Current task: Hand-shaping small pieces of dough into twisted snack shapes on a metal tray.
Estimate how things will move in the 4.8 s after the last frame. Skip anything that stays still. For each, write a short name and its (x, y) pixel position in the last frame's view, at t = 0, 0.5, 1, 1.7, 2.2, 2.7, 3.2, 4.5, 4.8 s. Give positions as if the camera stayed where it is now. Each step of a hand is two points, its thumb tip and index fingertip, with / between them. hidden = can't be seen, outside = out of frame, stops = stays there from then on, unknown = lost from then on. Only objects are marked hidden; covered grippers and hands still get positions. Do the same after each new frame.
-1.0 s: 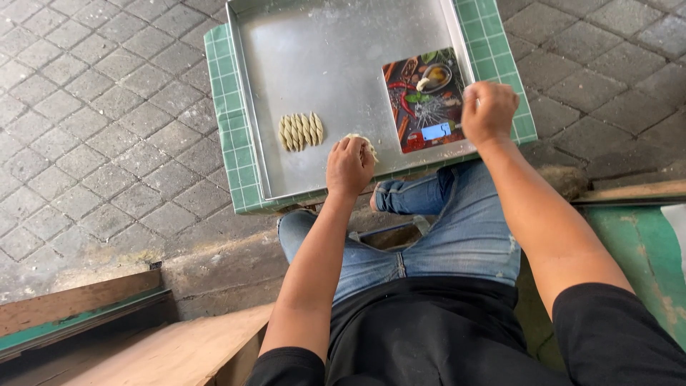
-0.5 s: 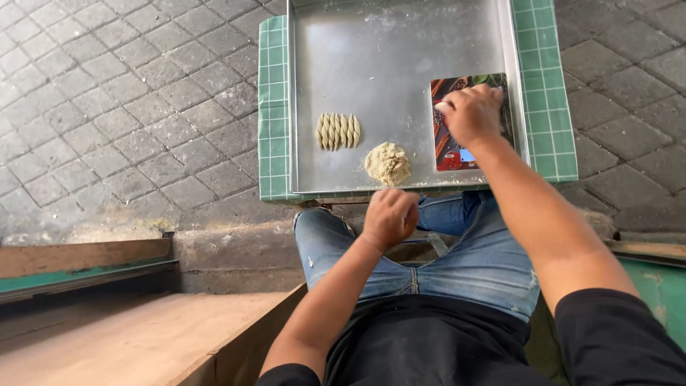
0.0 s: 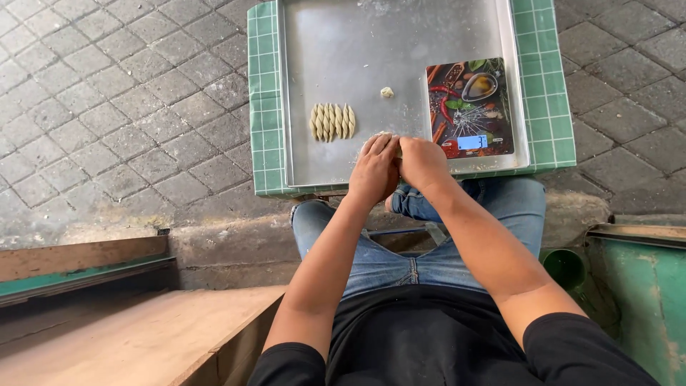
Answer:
small dough piece: hidden (402, 146) (410, 151) (439, 126) (456, 114) (456, 114) (456, 114) hidden (411, 224)
left hand: (393, 161)/(398, 141) (396, 159)/(397, 138) (407, 161)/(402, 140) (393, 152)/(389, 152) (392, 157)/(393, 146) (393, 160)/(392, 150) (393, 160)/(390, 150) (419, 228)/(417, 225) (406, 223)/(408, 218)
right hand: (398, 155)/(403, 153) (404, 151)/(401, 143) (412, 155)/(413, 147) (437, 133)/(436, 137) (515, 106)/(516, 103) (525, 111)/(524, 115) (525, 110)/(523, 115) (430, 232)/(426, 230) (418, 236)/(416, 215)

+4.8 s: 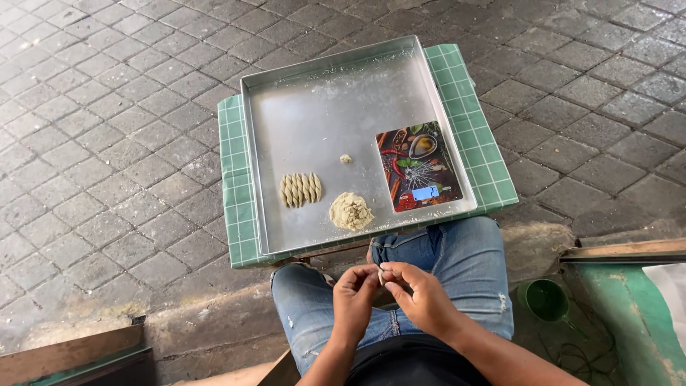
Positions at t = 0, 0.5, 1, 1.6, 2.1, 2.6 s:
small dough piece: (381, 276) (383, 280) (392, 280) (393, 287) (393, 305) (398, 292)
left hand: (375, 275)/(377, 270) (378, 280)/(377, 274) (391, 286)/(392, 279) (399, 299)/(392, 282) (397, 304)/(391, 294) (395, 290)/(392, 289)
right hand: (387, 287)/(382, 267) (385, 291)/(388, 268) (401, 281)/(395, 272) (391, 289)/(394, 280) (394, 312)/(393, 292) (396, 307)/(403, 293)

